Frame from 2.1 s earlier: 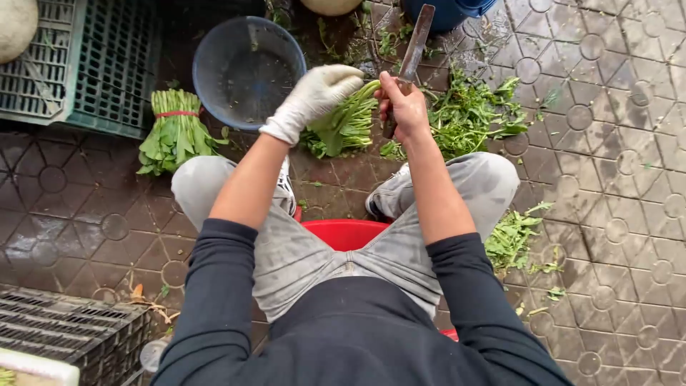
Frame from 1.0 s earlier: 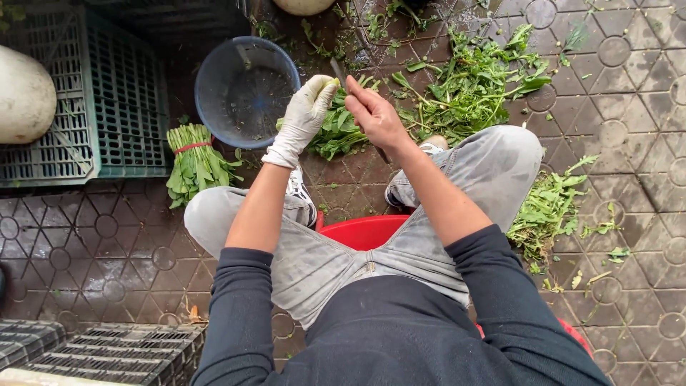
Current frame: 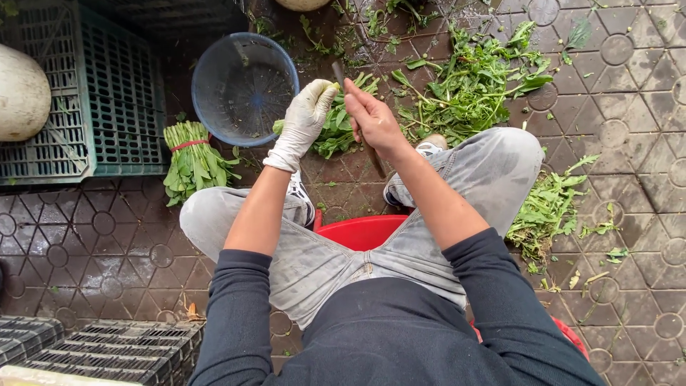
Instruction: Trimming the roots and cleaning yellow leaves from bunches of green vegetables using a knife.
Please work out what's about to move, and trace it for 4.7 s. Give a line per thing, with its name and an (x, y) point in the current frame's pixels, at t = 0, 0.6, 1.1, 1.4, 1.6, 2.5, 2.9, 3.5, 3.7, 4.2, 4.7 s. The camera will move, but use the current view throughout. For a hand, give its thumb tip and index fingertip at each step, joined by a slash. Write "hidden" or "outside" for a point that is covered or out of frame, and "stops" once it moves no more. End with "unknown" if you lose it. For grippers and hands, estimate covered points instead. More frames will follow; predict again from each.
knife with wooden handle: (356, 116) (363, 129) (386, 113) (394, 143) (391, 140) (381, 113) (415, 109) (374, 131) (376, 135) (366, 127) (365, 119)
handful of leafy green stalks: (313, 107) (313, 113) (299, 113) (249, 85) (234, 92) (328, 109) (319, 112) (321, 112) (323, 116) (332, 110) (326, 119)
left hand: (336, 88)/(336, 90) (337, 93)/(334, 98) (342, 102)/(334, 108) (263, 73)/(267, 73) (254, 82)/(251, 79) (353, 109)/(352, 103) (342, 109)/(344, 103) (346, 112)/(340, 116) (347, 118)/(342, 119) (349, 91)/(347, 82) (326, 85)/(346, 80)
right hand: (350, 99)/(346, 83) (343, 102)/(340, 86) (386, 63)/(387, 66) (382, 128)/(388, 129) (376, 134)/(380, 136) (352, 110)/(356, 99) (398, 74)/(422, 67) (359, 104)/(352, 88) (361, 106)/(356, 95) (338, 106)/(349, 93) (338, 113)/(337, 102)

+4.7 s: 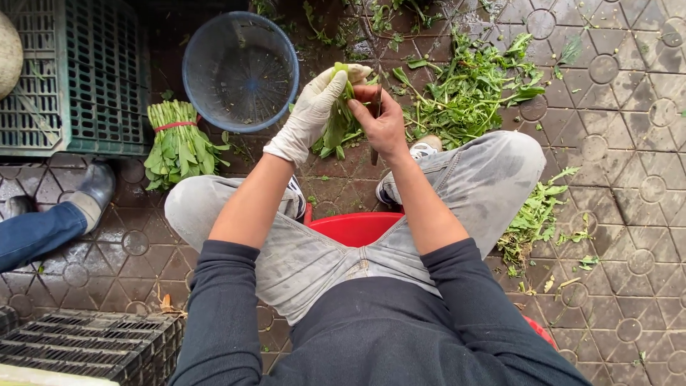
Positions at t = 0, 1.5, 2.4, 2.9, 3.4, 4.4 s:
knife with wooden handle: (377, 113) (398, 100) (382, 133) (389, 121) (377, 114) (383, 141)
handful of leafy green stalks: (339, 109) (317, 90) (316, 92) (347, 115) (345, 109) (240, 58)
left hand: (344, 73)/(363, 70) (361, 93)/(361, 82) (359, 97)/(357, 92) (367, 77)/(366, 73) (351, 62)/(364, 55) (204, 7)/(230, 8)
right hand: (350, 104)/(350, 92) (372, 93)/(374, 80) (371, 106)/(370, 85) (358, 106)/(370, 93) (354, 99)/(351, 92) (369, 136)/(378, 132)

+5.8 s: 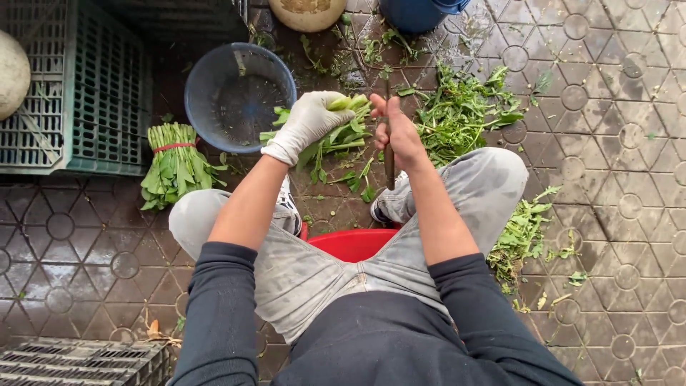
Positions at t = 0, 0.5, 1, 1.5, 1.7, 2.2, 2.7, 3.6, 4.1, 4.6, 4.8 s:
knife with wooden handle: (388, 131) (379, 141) (381, 143) (376, 131) (385, 128) (372, 134) (388, 98) (395, 37) (392, 11) (441, 45) (430, 60)
handful of leafy green stalks: (319, 116) (306, 107) (310, 110) (336, 129) (338, 130) (338, 128) (339, 139) (351, 72) (326, 50) (247, 111) (264, 117)
left hand: (352, 116)/(349, 108) (348, 112)/(349, 100) (354, 116)/(355, 107) (348, 93)/(344, 97) (339, 89)/(344, 88) (344, 93)/(353, 83) (369, 105)/(372, 98) (371, 97)/(332, 25) (325, 75)/(323, 40) (247, 122)/(245, 113) (271, 128)/(261, 119)
right hand: (398, 97)/(373, 97) (366, 114)/(365, 92) (368, 114)/(366, 98) (348, 125)/(356, 109) (358, 117)/(360, 111) (348, 119)/(350, 115) (353, 96)/(365, 89) (366, 30)/(369, 27) (362, 15)/outside (414, 54)/(413, 35) (406, 75)/(403, 51)

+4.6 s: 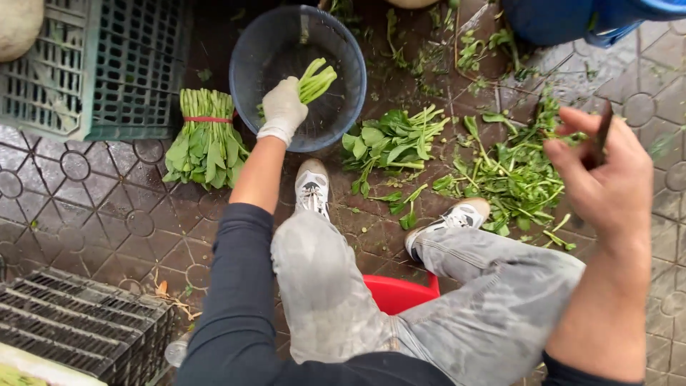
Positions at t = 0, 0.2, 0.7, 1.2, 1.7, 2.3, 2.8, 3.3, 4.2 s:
knife with wooden handle: (598, 148) (571, 159) (541, 163) (463, 126) (351, 87) (343, 84) (349, 74) (346, 111) (332, 131)
handful of leafy green stalks: (300, 92) (317, 98) (317, 106) (318, 104) (325, 98) (309, 103) (309, 94) (324, 102) (314, 98)
left hand: (298, 106)/(297, 94) (321, 111)/(313, 100) (316, 86)/(319, 77) (315, 98)/(314, 85) (328, 97)/(319, 90) (302, 78)/(305, 81) (300, 72)/(301, 72) (329, 95)/(324, 83) (324, 101)/(322, 86)
right hand: (552, 141)/(562, 114) (526, 157)/(536, 125) (500, 164)/(510, 127) (431, 131)/(433, 108) (338, 74)/(339, 76) (332, 72)/(330, 68) (329, 46)/(332, 51) (333, 87)/(335, 90) (328, 110)/(332, 106)

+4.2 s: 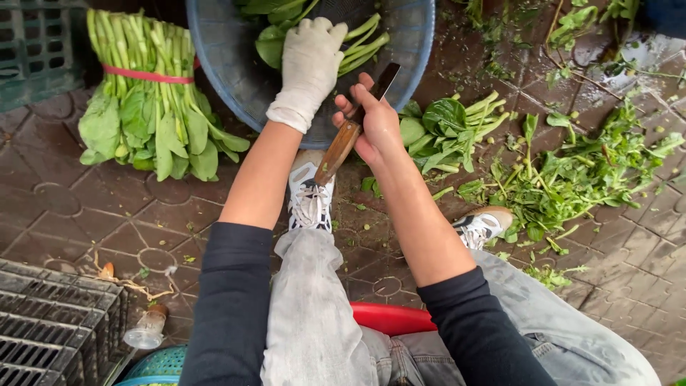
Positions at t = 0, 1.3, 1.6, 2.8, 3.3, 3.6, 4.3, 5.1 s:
knife with wooden handle: (357, 118) (344, 102) (349, 105) (493, 201) (459, 184) (512, 201) (654, 319) (548, 316)
handful of leafy green stalks: (327, 45) (337, 59) (339, 63) (330, 69) stops
leafy green stalks: hidden hidden hidden (418, 152) (422, 150) (459, 182) (562, 281) (505, 262)
left hand: (341, 53)/(342, 28) (329, 51)/(339, 37) (325, 59)/(336, 39) (303, 49)/(320, 33) (223, 211)/(219, 181) outside (500, 284)/(514, 258) (559, 288)/(547, 270)
right hand: (358, 87)/(360, 75) (344, 77)/(356, 60) (350, 76)/(360, 65) (488, 171)/(485, 163) (453, 159)/(454, 161) (502, 181)/(512, 174) (668, 299)/outside (648, 338)/(579, 257)

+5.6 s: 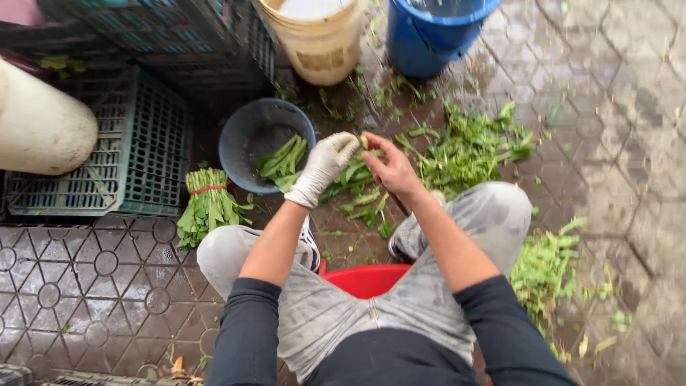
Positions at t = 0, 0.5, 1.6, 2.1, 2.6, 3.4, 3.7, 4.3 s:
knife with wooden handle: (386, 182) (386, 177) (389, 173) (408, 157) (409, 195) (396, 186) (386, 205) (386, 163)
leafy green stalks: (339, 159) (329, 163) (331, 163) (339, 166) (266, 142) (260, 143) (259, 136) hidden
left hand: (359, 142)/(359, 143) (364, 141)/(365, 143) (369, 144)/(371, 145) (365, 144)/(366, 143) (265, 113)/(279, 110) (256, 95)/(267, 112) (254, 103)/(267, 102) unknown
right hand: (365, 152)/(367, 133) (368, 151)/(368, 137) (376, 148)/(374, 139) (410, 117)/(408, 114) (405, 169)/(406, 177) (382, 178)/(385, 175) (373, 195)/(379, 187) (362, 155)/(372, 158)

